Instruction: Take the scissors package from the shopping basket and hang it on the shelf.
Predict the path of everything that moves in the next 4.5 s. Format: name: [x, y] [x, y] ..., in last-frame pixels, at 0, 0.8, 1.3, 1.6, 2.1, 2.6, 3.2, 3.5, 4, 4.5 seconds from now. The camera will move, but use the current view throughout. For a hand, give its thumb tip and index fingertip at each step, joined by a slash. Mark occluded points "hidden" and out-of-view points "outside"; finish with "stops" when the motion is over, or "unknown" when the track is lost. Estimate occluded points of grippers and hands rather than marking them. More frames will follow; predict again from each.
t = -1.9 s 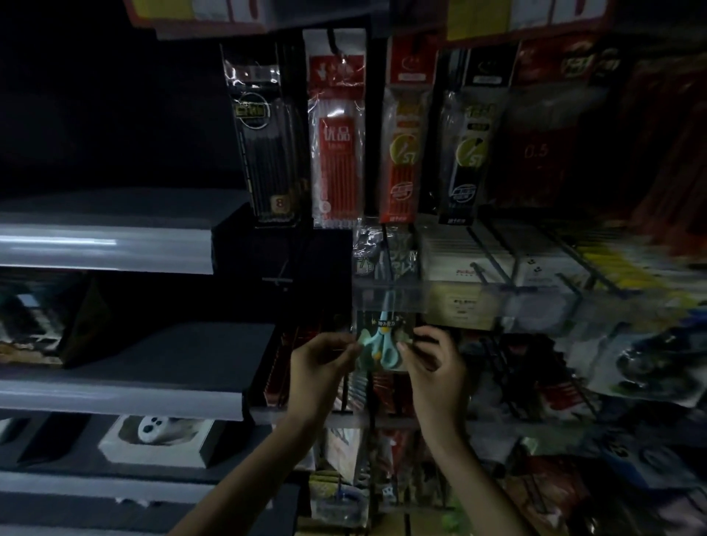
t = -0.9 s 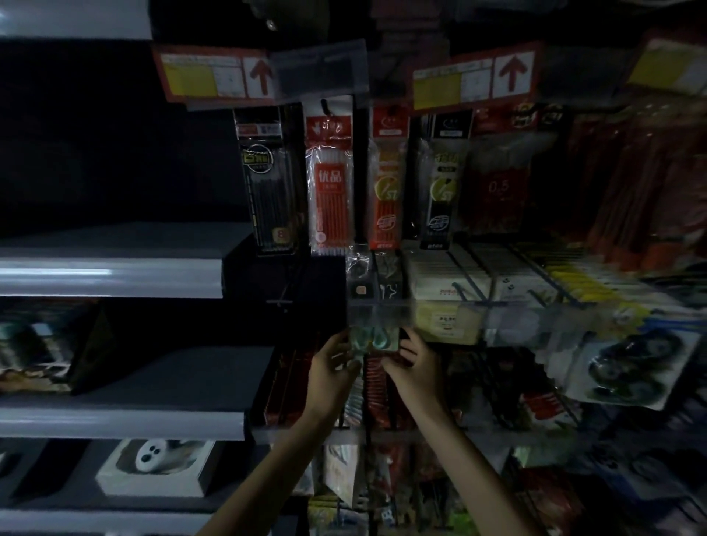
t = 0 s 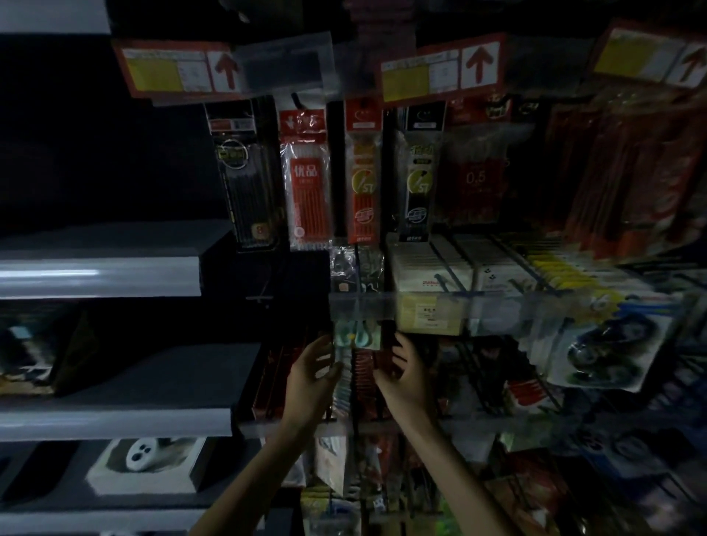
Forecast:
left hand: [341, 363]/[332, 337] outside outside unknown
right hand: [375, 368]/[395, 334] outside/[75, 529] outside outside unknown

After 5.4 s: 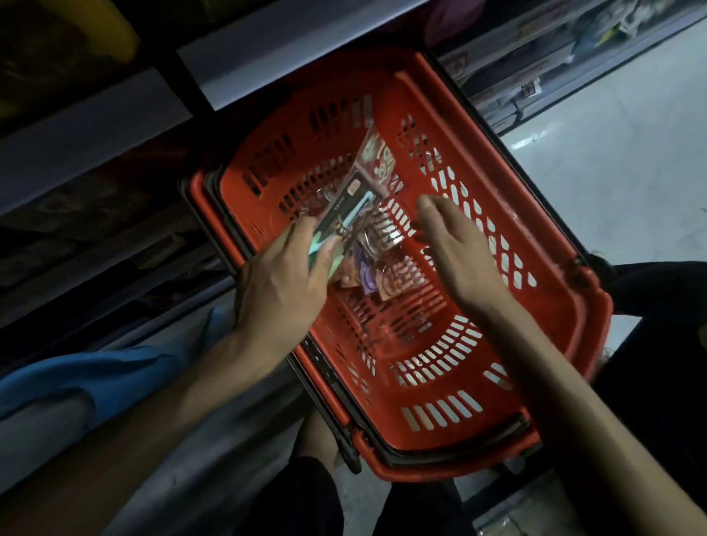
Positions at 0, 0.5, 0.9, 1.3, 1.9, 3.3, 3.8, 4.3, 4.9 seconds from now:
teal scissors package: [351, 208] [352, 228] [352, 230] [344, 226] [376, 223] hidden hidden hidden hidden
teal scissors package: [392, 263] [392, 263] [387, 267] [402, 262] [483, 204] hidden hidden hidden hidden
left hand: [330, 239]/[322, 233] [338, 251]/[330, 235] [337, 250]/[327, 237] [340, 245]/[335, 183] [373, 242]/[395, 244] unknown
right hand: [421, 201]/[411, 205] [361, 266]/[363, 225] [374, 273]/[384, 255] [402, 279]/[404, 270] [462, 275]/[475, 188] unknown

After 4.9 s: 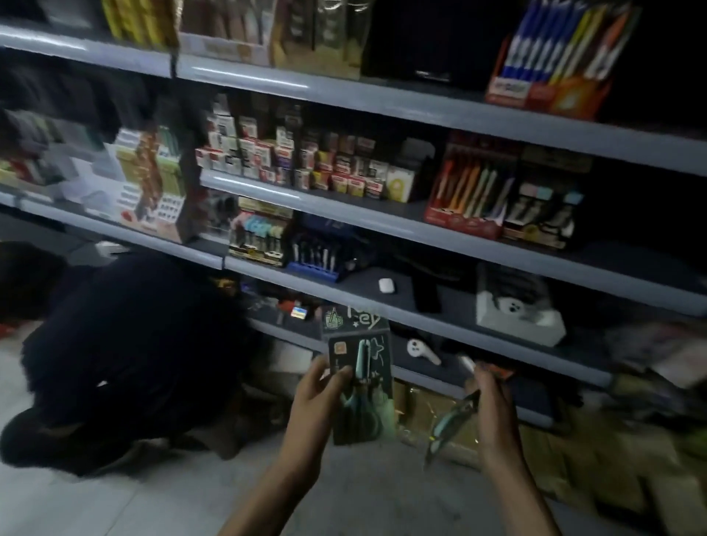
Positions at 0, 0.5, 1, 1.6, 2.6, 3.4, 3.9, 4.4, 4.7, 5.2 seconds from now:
teal scissors package: [358, 374] [609, 392] outside outside outside outside outside outside outside outside
teal scissors package: [453, 420] outside outside outside outside outside outside outside outside outside
left hand: [345, 370]/[354, 363] [590, 380]/[587, 390] outside outside outside outside outside outside outside outside
right hand: [477, 366]/[470, 380] outside outside outside outside outside outside outside outside outside

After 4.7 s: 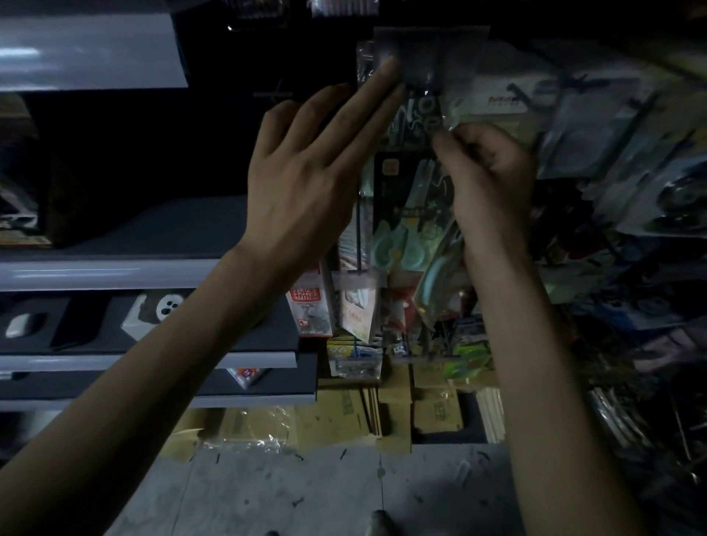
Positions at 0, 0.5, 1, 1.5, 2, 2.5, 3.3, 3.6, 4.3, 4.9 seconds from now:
teal scissors package: [410, 188] [405, 176] [409, 172] [396, 173] [403, 176] [405, 179] [397, 155] [388, 144] [396, 139] [396, 142]
teal scissors package: [440, 274] [434, 258] [434, 252] [428, 251] [442, 251] [451, 307] [423, 286] [412, 270] [405, 270] [407, 277]
clear plastic price label holder: [431, 60] [432, 60] [432, 56] [426, 60] [420, 104] stops
left hand: [346, 138]/[389, 80] [340, 140]/[385, 81] [341, 148]/[386, 84] [348, 153]/[388, 89] [357, 208]/[335, 168] [375, 232]/[378, 223] [376, 204]/[370, 196] [370, 187]/[365, 174] [363, 182]/[370, 174] [369, 182]/[367, 170]
right hand: [438, 131]/[434, 147] [430, 111]/[429, 132] [427, 115]/[427, 125] [424, 120]/[426, 137] [427, 119]/[430, 141] [406, 190]/[418, 205] [414, 172]/[434, 176] [410, 161]/[437, 151] [403, 164]/[420, 163] [405, 167]/[425, 167]

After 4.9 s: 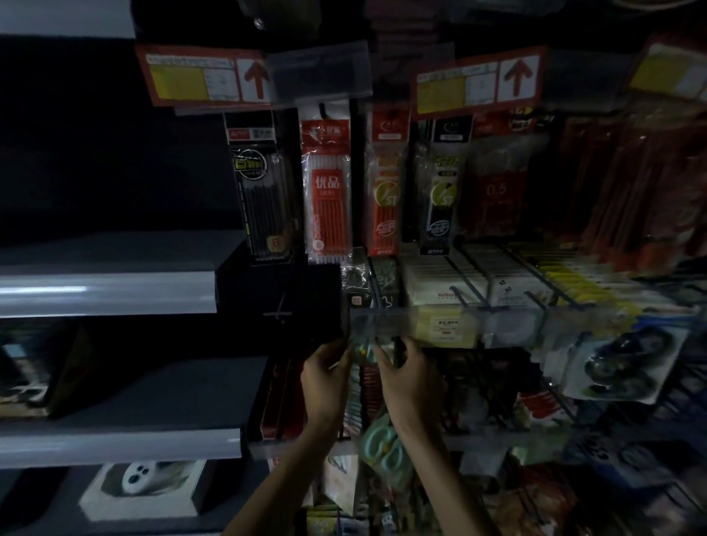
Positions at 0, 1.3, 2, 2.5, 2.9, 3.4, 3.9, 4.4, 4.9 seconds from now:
teal scissors package: [387, 444] [424, 476] [393, 459] [396, 468] [394, 488] [406, 470] [416, 479] [411, 470] [389, 411]
clear plastic price label holder: [386, 324] [386, 324] [386, 324] [386, 324] [386, 324] [386, 324] [386, 324] [393, 297] [389, 295]
left hand: [350, 350]/[348, 339] [416, 523]/[432, 487] [368, 480]/[379, 477] [374, 495]/[379, 492] [358, 441]/[361, 446] [369, 418]/[376, 412] [365, 352]/[369, 343] [349, 346]/[366, 309] [340, 351]/[362, 306]
right hand: [379, 341]/[396, 338] [440, 420]/[420, 437] [455, 404]/[451, 406] [420, 425]/[415, 421] [405, 436]/[399, 431] [418, 427]/[413, 434] [427, 433]/[424, 435] [420, 425]/[418, 429] [397, 363]/[396, 364]

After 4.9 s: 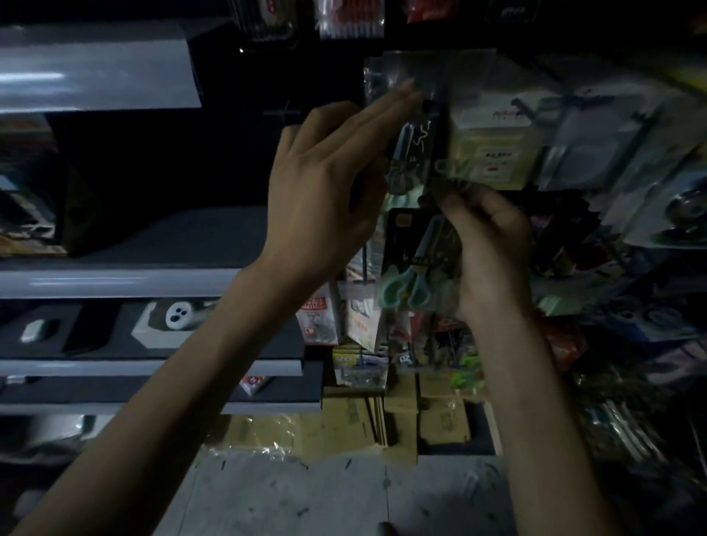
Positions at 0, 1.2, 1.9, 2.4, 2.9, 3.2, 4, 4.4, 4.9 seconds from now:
teal scissors package: [422, 243] [408, 183] [411, 192] [408, 186] [406, 186] [407, 185] [412, 198] [412, 194] [400, 161]
clear plastic price label holder: [439, 77] [439, 73] [440, 73] [438, 73] [439, 74] [438, 77] [423, 130] stops
left hand: [366, 163]/[399, 94] [362, 146]/[392, 81] [364, 153]/[396, 92] [363, 153]/[397, 90] [368, 165]/[404, 105] [381, 162]/[417, 102] [373, 226]/[375, 217] [376, 230]/[375, 223] [368, 191]/[368, 188]
right hand: [438, 185]/[434, 191] [424, 120]/[422, 129] [429, 134]/[428, 140] [425, 131]/[425, 134] [428, 130]/[428, 136] [430, 123]/[427, 133] [442, 180]/[454, 177] [429, 223]/[449, 200] [416, 181]/[436, 173]

